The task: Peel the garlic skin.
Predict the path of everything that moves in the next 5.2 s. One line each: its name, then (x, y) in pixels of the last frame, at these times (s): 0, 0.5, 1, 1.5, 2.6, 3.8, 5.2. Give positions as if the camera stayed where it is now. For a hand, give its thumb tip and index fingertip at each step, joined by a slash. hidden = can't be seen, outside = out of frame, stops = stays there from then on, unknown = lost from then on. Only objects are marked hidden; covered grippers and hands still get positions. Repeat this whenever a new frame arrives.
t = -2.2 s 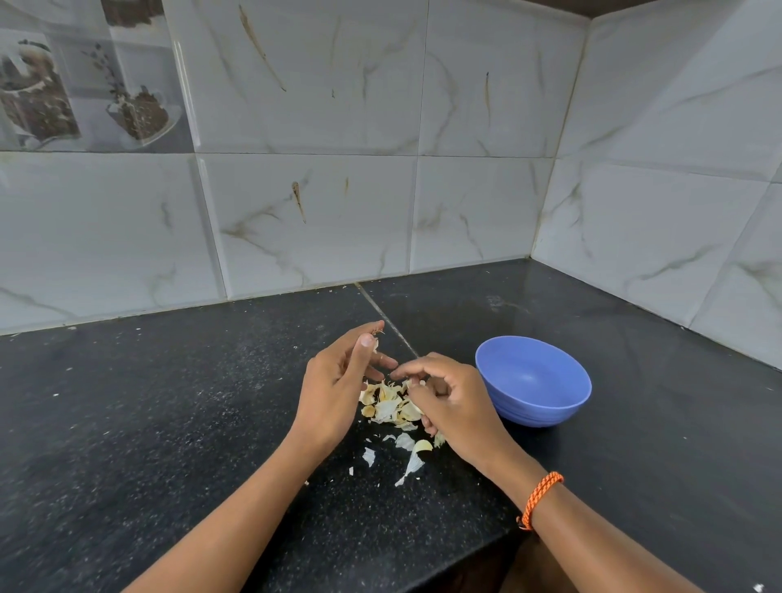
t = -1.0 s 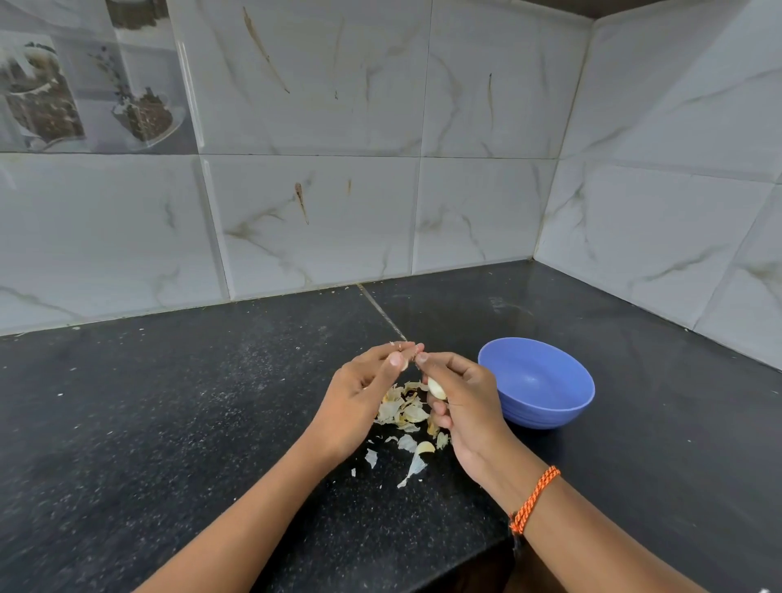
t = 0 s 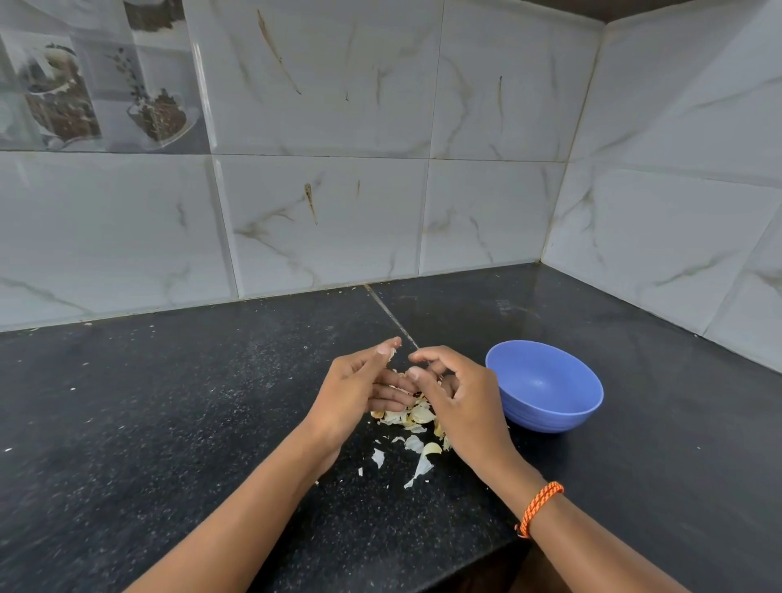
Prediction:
garlic clove: (439, 397) (438, 400) (430, 370) hidden (435, 397) (417, 371) (413, 376)
left hand: (388, 345)/(402, 338) (373, 335)/(390, 327) (400, 370)/(393, 374) (403, 360)/(410, 347) (385, 342)/(394, 328) (393, 364)/(402, 355) (401, 375)/(405, 361)
right hand: (415, 370)/(412, 357) (402, 388)/(405, 355) (419, 367)/(416, 364) (409, 371)/(406, 373) (410, 383)/(405, 355) (417, 375)/(409, 340) (430, 376)/(422, 345)

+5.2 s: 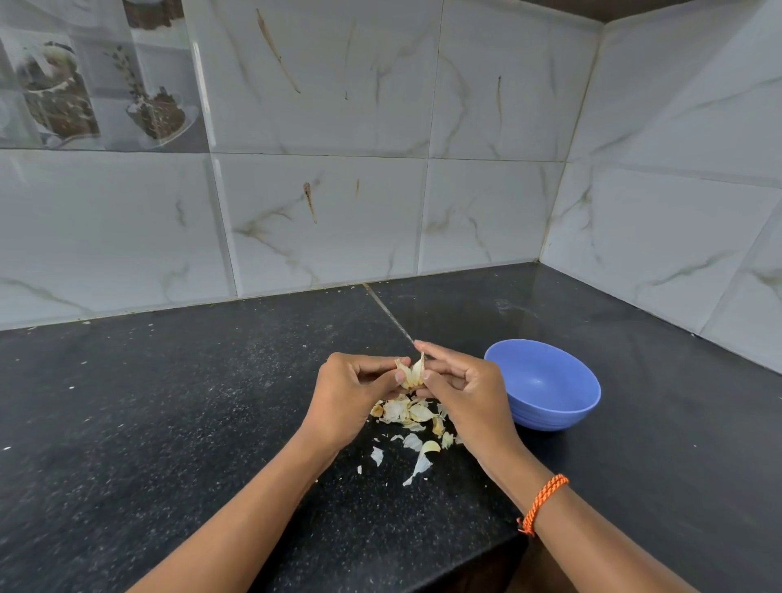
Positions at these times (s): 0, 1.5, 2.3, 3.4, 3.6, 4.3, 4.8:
left hand: (400, 374)/(404, 359) (401, 381)/(390, 377) (402, 378)/(411, 371) (401, 376)/(402, 380) (413, 390)/(405, 389) (402, 381)/(409, 385) (395, 385)/(404, 376)
right hand: (429, 374)/(420, 343) (409, 382)/(408, 375) (421, 372)/(414, 365) (420, 374)/(415, 365) (416, 376)/(412, 368) (422, 364)/(416, 358) (425, 368)/(421, 364)

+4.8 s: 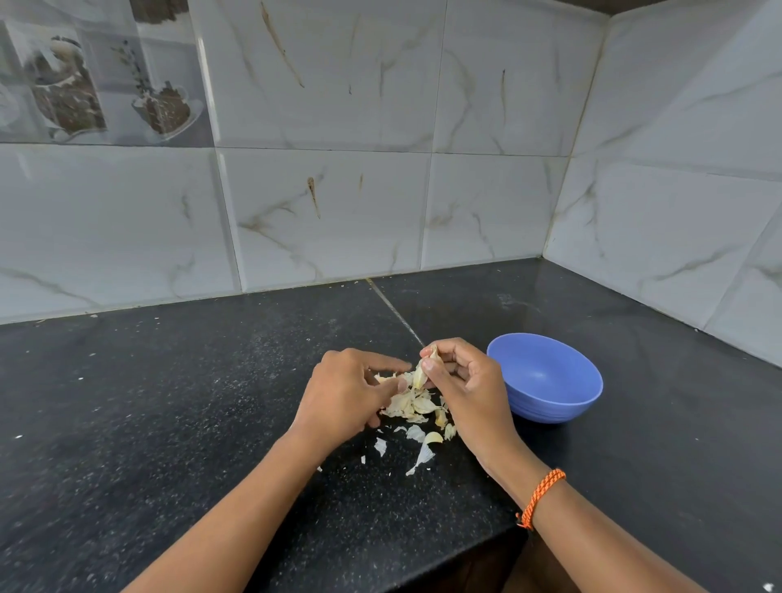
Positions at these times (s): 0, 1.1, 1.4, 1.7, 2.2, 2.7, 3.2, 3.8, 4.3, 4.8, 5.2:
garlic clove: (423, 373) (413, 366) (414, 368) (419, 365) (414, 366) (413, 371) (410, 375) (412, 372) stops
left hand: (399, 378)/(408, 369) (406, 371)/(406, 368) (409, 368)/(406, 368) (416, 365)/(411, 364) (401, 365)/(405, 361) (400, 378)/(411, 357) (414, 391)/(396, 386) (406, 387)/(403, 376) (411, 371)/(405, 371) (398, 365)/(401, 356) (406, 372)/(404, 353)
right hand: (429, 360)/(424, 356) (414, 368)/(409, 361) (409, 372)/(406, 363) (420, 366)/(418, 354) (426, 360)/(417, 348) (426, 368)/(418, 355) (421, 365)/(411, 366) (418, 372)/(414, 359) (416, 372)/(415, 364) (430, 359)/(425, 356) (425, 363)/(416, 357)

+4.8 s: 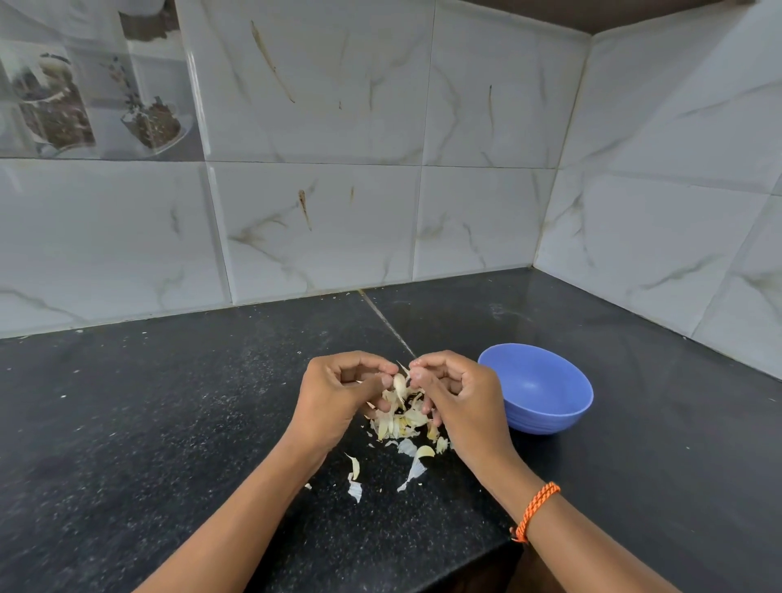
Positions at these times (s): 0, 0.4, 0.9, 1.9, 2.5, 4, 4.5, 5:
garlic clove: (401, 384) (401, 379) (395, 373) (414, 376) (402, 377) hidden (449, 419) (447, 416)
left hand: (389, 378)/(392, 369) (397, 385)/(395, 365) (395, 380)/(396, 361) (399, 382)/(409, 370) (403, 374)/(403, 368) (392, 381)/(396, 381) (390, 375)/(398, 385) (405, 380)/(413, 381)
right hand: (420, 371)/(416, 368) (416, 375)/(407, 369) (419, 368)/(413, 361) (421, 370)/(415, 356) (406, 377)/(406, 351) (431, 381)/(420, 366) (467, 399)/(447, 376) (461, 393)/(459, 368)

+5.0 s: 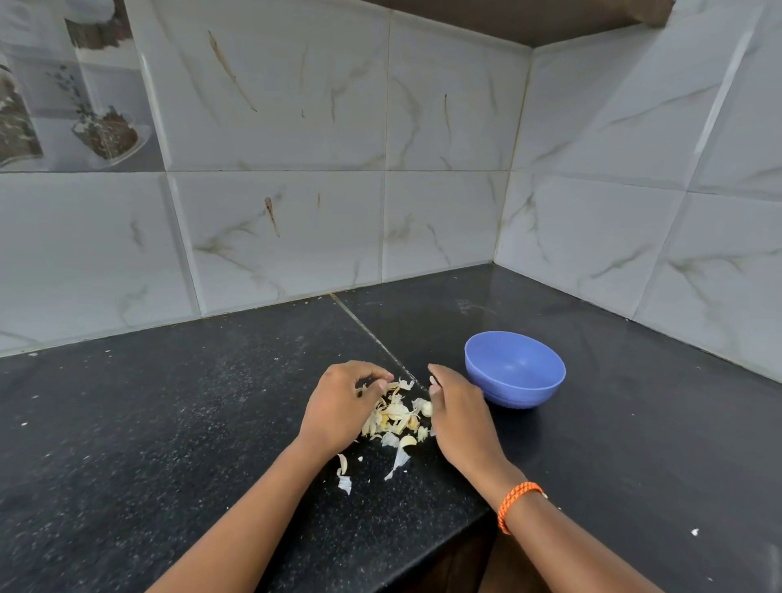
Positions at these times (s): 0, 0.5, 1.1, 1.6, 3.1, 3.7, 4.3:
garlic clove: (425, 407) hidden hidden hidden (371, 364) (387, 367) (377, 360)
pile of garlic skins: (395, 418) (349, 420) (373, 421) (382, 412) stops
left hand: (384, 377)/(392, 376) (337, 381)/(363, 365) (366, 397)/(382, 390) (355, 394)/(373, 384) (378, 367)/(374, 355) (386, 370)/(387, 364) (377, 368)/(375, 358)
right hand: (437, 384)/(433, 361) (356, 374)/(350, 383) (379, 409)/(386, 405) (393, 391)/(382, 392) (398, 376)/(392, 367) (400, 364)/(393, 359) (391, 380)/(392, 373)

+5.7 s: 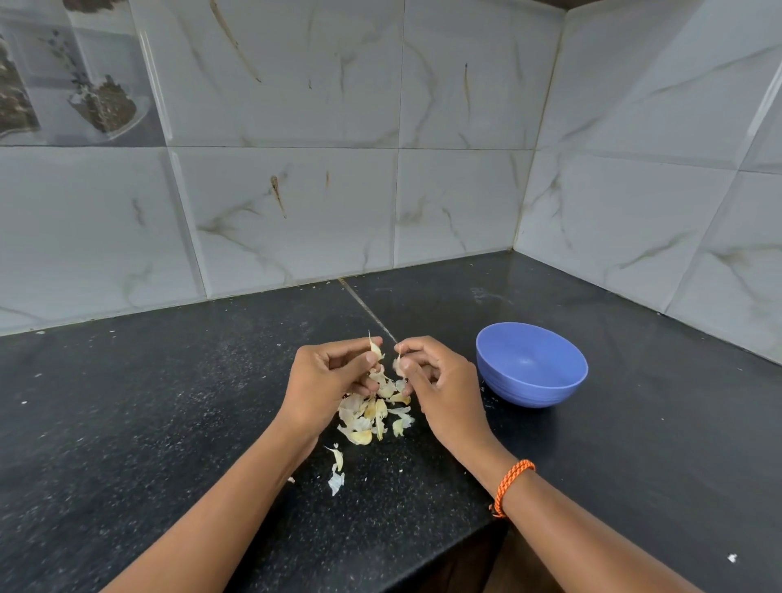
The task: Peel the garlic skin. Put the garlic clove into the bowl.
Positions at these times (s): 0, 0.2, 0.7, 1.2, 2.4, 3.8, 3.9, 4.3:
garlic clove: (375, 350) (382, 357) (391, 362) (418, 372) hidden (411, 375) stops
left hand: (372, 356)/(377, 344) (378, 364)/(379, 354) (389, 366)/(387, 367) (363, 351)/(382, 354) (372, 374)/(398, 372) (407, 379)/(407, 377) stops
right hand: (408, 360)/(400, 353) (410, 360)/(398, 356) (403, 363)/(395, 351) (423, 370)/(416, 363) (435, 382)/(420, 388) (424, 375)/(417, 367) stops

